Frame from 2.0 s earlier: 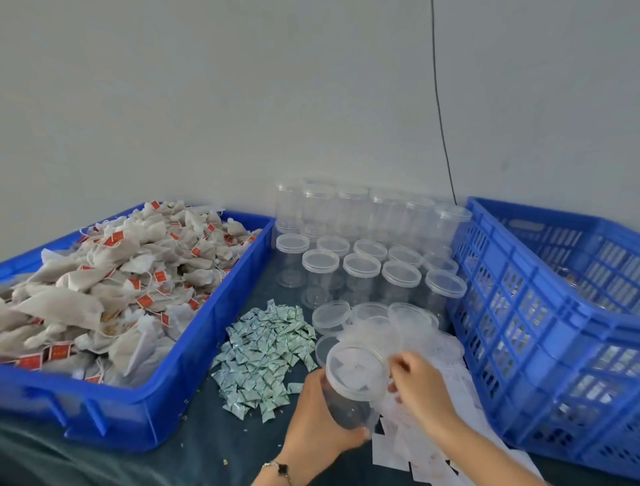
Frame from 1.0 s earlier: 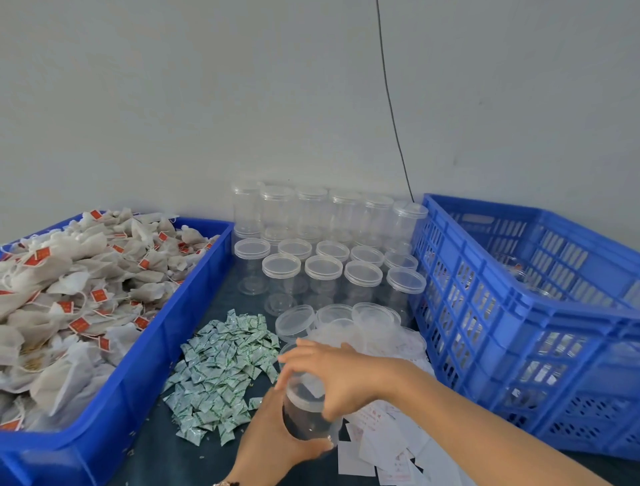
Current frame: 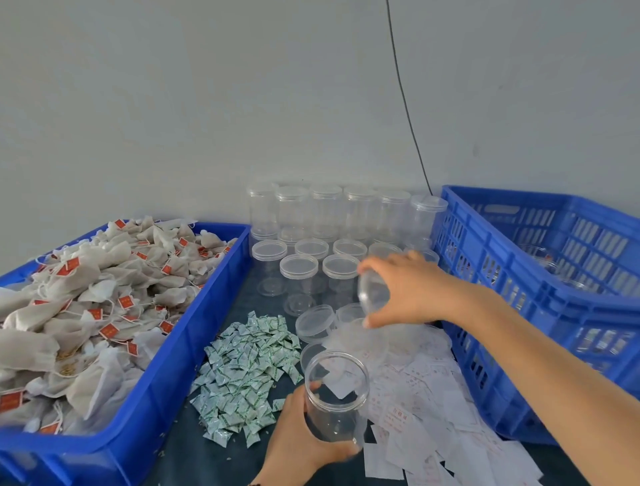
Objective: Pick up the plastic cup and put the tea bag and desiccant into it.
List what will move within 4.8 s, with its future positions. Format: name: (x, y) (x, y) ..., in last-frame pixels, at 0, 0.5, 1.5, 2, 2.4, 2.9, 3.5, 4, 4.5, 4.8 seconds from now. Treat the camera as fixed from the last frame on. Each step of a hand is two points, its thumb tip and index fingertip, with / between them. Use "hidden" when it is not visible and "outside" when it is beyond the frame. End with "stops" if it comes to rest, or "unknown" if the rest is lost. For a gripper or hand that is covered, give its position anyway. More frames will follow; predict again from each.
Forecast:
clear plastic jar: (336, 399) (330, 389) (199, 298) (202, 309) (205, 305) (212, 306) (222, 312) (198, 305) (214, 307) (213, 308)
clear round jar lid: (372, 291) (350, 314) hidden hidden hidden hidden hidden hidden hidden hidden
white tea bag with red tag: hidden hidden hidden (172, 299) (172, 255) (197, 328) (216, 334) (192, 323) hidden hidden
white tea bag with red tag: hidden hidden hidden hidden hidden hidden (167, 273) (176, 244) (212, 323) (213, 323)
white tea bag with red tag: hidden hidden (98, 291) (98, 291) (98, 291) (98, 291) (98, 291) (98, 291) (98, 291) (107, 277)
left hand: (360, 455)/(327, 384) (358, 435)/(331, 365) (223, 333)/(187, 274) (224, 337)/(190, 278) (228, 338)/(192, 271) (229, 339)/(199, 273) (220, 327)/(204, 295) (226, 331)/(189, 280) (227, 336)/(194, 281) (228, 339)/(197, 285)
right hand: (363, 325)/(355, 267) (339, 328)/(342, 291) (206, 233)/(206, 247) (191, 303)/(181, 306) (182, 251)/(186, 254) (197, 244)/(190, 249) (179, 274)/(174, 271) (201, 236)/(182, 230) (96, 291)/(90, 290) (108, 265)/(119, 272)

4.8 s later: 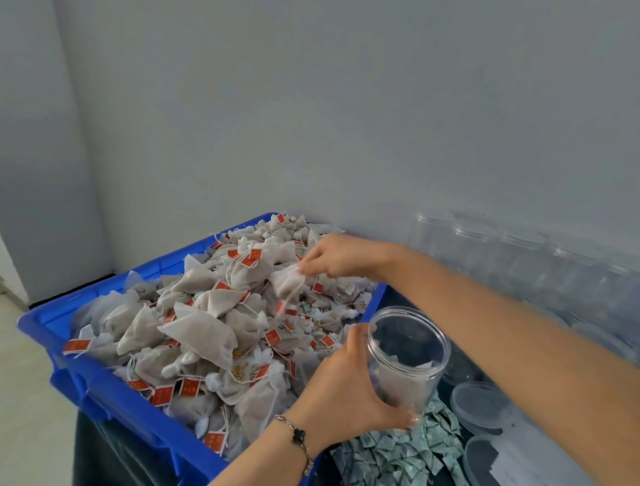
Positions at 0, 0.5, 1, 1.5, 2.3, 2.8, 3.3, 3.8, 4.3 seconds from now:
clear plastic jar: (404, 365) (401, 367) (400, 373) (404, 363) (403, 363) (397, 373) (395, 377) (394, 361) (395, 375)
white tea bag with red tag: (287, 282) (402, 361) hidden hidden hidden hidden hidden hidden hidden
white tea bag with red tag: hidden hidden hidden hidden (289, 309) (289, 309) (288, 305) (384, 281) (402, 371)
left hand: (422, 418)/(385, 326) (424, 414)/(382, 328) (421, 413)/(382, 311) (428, 421)/(384, 313) (429, 424)/(390, 320) (426, 418)/(384, 312) (411, 410)/(375, 333) (428, 409)/(384, 335) (419, 410)/(388, 340)
right hand: (297, 271)/(299, 279) (361, 334)/(383, 356) (312, 321)/(295, 322) (312, 286)/(302, 288) (332, 287)/(315, 274) (319, 315)/(312, 312) (309, 317)/(304, 316) (403, 268)/(395, 265) (309, 300)/(304, 298)

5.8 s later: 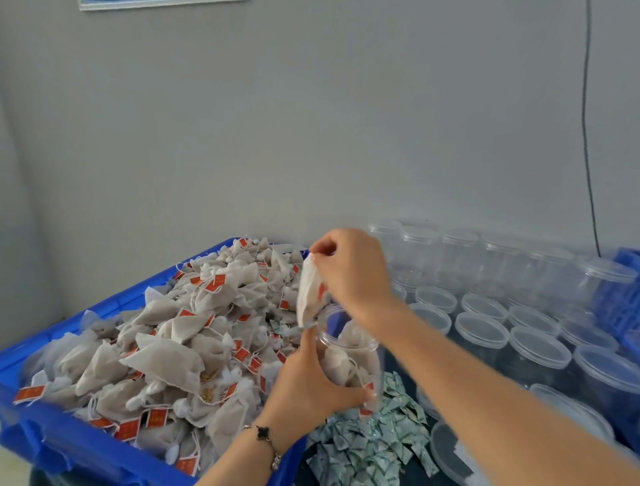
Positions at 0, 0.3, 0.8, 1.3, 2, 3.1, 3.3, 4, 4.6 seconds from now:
clear plastic jar: hidden (357, 361) (400, 398) outside (437, 479) outside outside outside outside
white tea bag with red tag: hidden (356, 307) (407, 388) (439, 481) (438, 456) hidden hidden hidden hidden

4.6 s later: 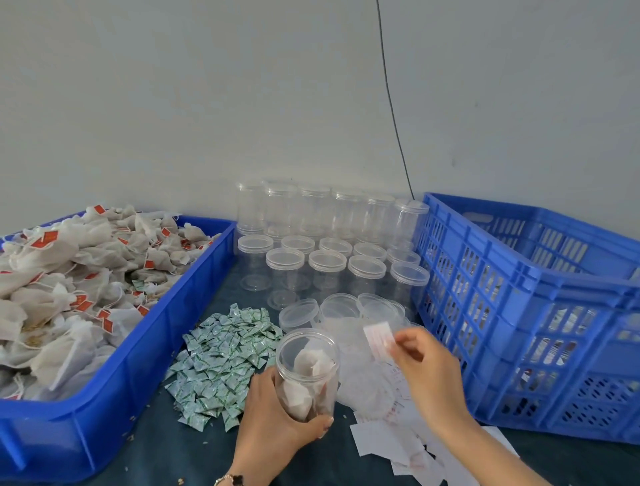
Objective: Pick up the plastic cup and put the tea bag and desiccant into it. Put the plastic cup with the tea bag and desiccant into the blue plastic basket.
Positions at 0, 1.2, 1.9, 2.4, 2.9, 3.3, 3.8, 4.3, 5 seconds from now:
clear plastic jar: (307, 379) (307, 377) (420, 317) outside outside (628, 312) (605, 305) hidden hidden
white paper slip with red print: (379, 340) (311, 364) (429, 297) hidden hidden hidden hidden hidden hidden
left hand: (333, 426)/(295, 374) (328, 424)/(303, 374) (444, 364)/(397, 305) outside (626, 277)/(613, 278) (597, 304)/(584, 307) (590, 299)/(570, 295) (559, 266)/(539, 259) (269, 239)/(262, 234)
right hand: (387, 342)/(387, 338) (326, 350)/(323, 355) (469, 305)/(458, 288) outside outside outside outside outside (408, 216)/(397, 224)

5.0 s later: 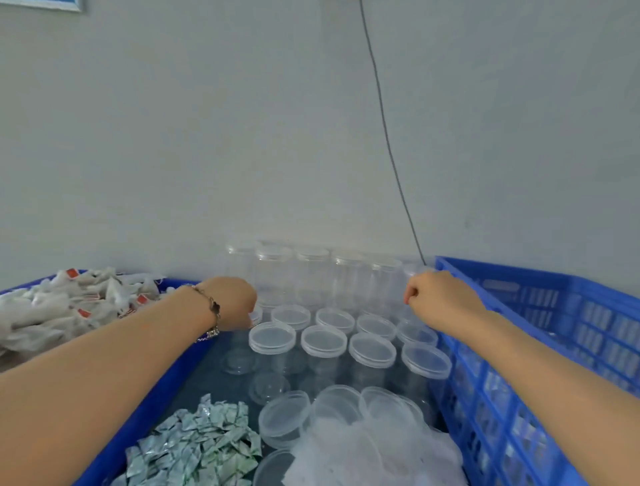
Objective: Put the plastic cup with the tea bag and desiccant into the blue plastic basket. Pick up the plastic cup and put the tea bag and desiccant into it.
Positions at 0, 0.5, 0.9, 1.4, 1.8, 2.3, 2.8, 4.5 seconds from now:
clear plastic jar: (271, 361) (273, 365) (291, 341) outside outside outside outside (126, 471)
clear round jar lid: (272, 337) (280, 336) (300, 313) (298, 476) outside outside outside hidden
left hand: (249, 318)/(243, 310) (294, 358)/(261, 314) (317, 343)/(284, 283) outside/(290, 399) outside/(253, 444) outside outside (162, 475)/(162, 422)
right hand: (419, 293)/(407, 301) (320, 351)/(306, 329) (338, 348)/(316, 315) outside outside outside outside/(276, 481) (193, 343)/(173, 343)

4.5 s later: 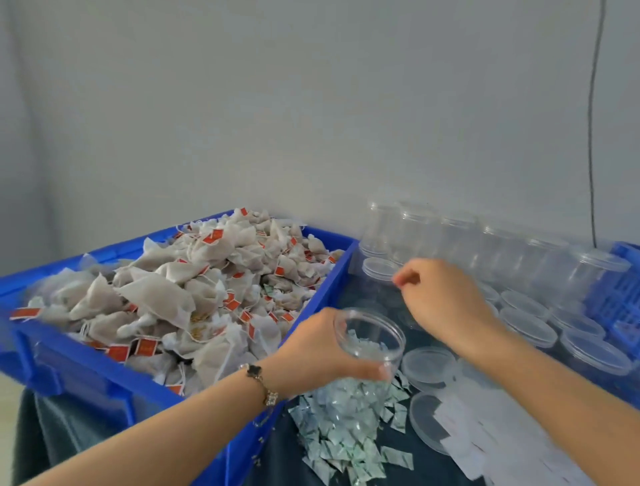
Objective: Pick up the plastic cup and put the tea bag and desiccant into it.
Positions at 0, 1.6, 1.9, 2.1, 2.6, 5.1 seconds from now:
white tea bag with red tag: hidden hidden hidden hidden (324, 280) (349, 381)
left hand: (395, 376)/(389, 337) (384, 364)/(360, 320) unknown
right hand: (396, 281)/(375, 278) (298, 290)/(293, 290) (267, 332)/(273, 330) (265, 307)/(265, 310) (342, 258)/(335, 259) (348, 323)/(337, 332)

